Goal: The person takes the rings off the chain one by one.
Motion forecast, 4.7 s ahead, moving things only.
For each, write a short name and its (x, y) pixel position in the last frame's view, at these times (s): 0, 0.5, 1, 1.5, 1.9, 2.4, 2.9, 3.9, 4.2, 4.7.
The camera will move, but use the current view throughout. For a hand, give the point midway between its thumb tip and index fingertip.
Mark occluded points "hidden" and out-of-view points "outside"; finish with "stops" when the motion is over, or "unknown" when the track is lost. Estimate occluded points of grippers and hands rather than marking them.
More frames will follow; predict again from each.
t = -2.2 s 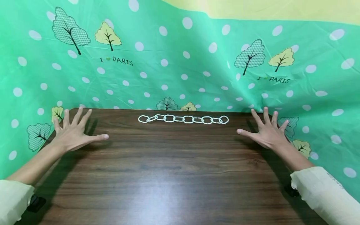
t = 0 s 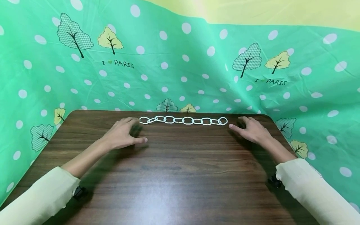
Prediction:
left hand: (148, 129) (161, 130) (169, 129) (176, 128) (184, 125) (190, 126) (199, 128) (213, 128) (215, 127) (219, 126)
right hand: (241, 121) (239, 122) (238, 121) (238, 122) (236, 121) (234, 121) (233, 120) (231, 120) stops

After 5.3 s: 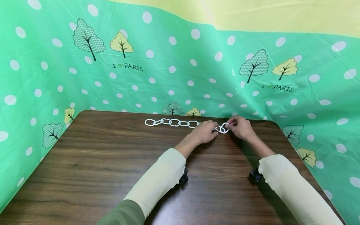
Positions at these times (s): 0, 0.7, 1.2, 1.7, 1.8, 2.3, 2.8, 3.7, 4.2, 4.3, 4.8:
white plastic chain: (184, 124) (184, 124) (184, 124) (182, 125) (180, 125) (175, 124) (172, 123) (186, 133) stops
white plastic ring: (225, 127) (219, 127) (216, 128) (213, 127) (211, 127) (204, 128) (199, 128) (191, 127) (186, 125) stops
white plastic ring: (220, 130) (215, 131) (212, 132) (210, 131) (208, 131) (201, 131) (194, 127) (186, 127) (182, 127) (182, 127) (180, 125)
left hand: (224, 130) (221, 129) (219, 129) (216, 130) (214, 130) (207, 130) (201, 129) (192, 129) (187, 128) (186, 128) (184, 126)
right hand: (234, 125) (227, 127) (225, 127) (222, 127) (220, 127) (213, 128) (207, 127) (199, 126) (194, 125) stops

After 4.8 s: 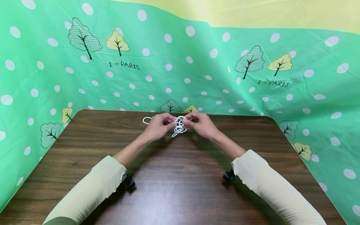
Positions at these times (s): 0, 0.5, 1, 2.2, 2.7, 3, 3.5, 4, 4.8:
white plastic ring: (181, 121) (181, 120) (181, 119) (181, 123) (183, 124) (184, 125) (191, 127) (199, 127) (215, 126)
right hand: (188, 122) (188, 121) (189, 120) (188, 123) (190, 124) (190, 125) (197, 125) (206, 125) (223, 124)

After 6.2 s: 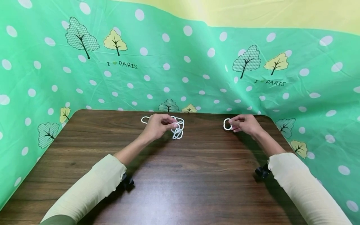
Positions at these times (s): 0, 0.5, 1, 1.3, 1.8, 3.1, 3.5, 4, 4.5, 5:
white plastic ring: (228, 124) (230, 125) (234, 124) (236, 123) stops
right hand: (236, 122) (238, 122) (243, 121) (247, 121) (248, 122) (246, 121) (237, 121) (225, 122) (213, 126) (202, 128)

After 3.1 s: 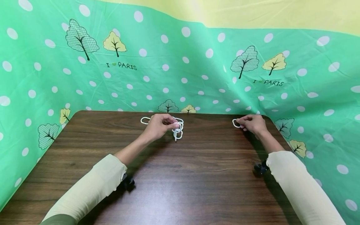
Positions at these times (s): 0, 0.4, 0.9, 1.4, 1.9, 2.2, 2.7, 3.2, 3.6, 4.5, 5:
white plastic ring: (176, 126) (176, 126) (178, 125) (178, 126) (178, 126) (179, 126) (180, 126) (180, 126) (179, 126) (181, 120) (181, 120)
left hand: (183, 125) (184, 124) (185, 124) (184, 124) (185, 124) (185, 125) (185, 125) (185, 125) (185, 125) (183, 131) (185, 133)
right hand: (245, 121) (236, 121) (224, 122) (212, 126) (201, 128) (196, 129) (191, 127) (187, 128) (187, 128) (189, 122) (189, 122)

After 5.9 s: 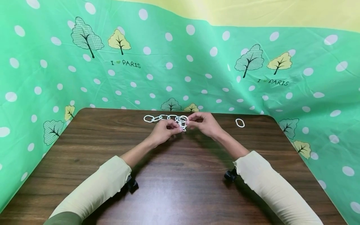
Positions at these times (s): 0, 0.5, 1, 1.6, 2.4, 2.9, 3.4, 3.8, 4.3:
white plastic ring: (183, 121) (183, 122) (182, 122) (182, 123) (180, 123) (182, 123) (181, 122) (183, 120) (190, 119)
right hand: (192, 123) (191, 124) (191, 125) (191, 125) (189, 125) (189, 126) (190, 124) (191, 122) (198, 118)

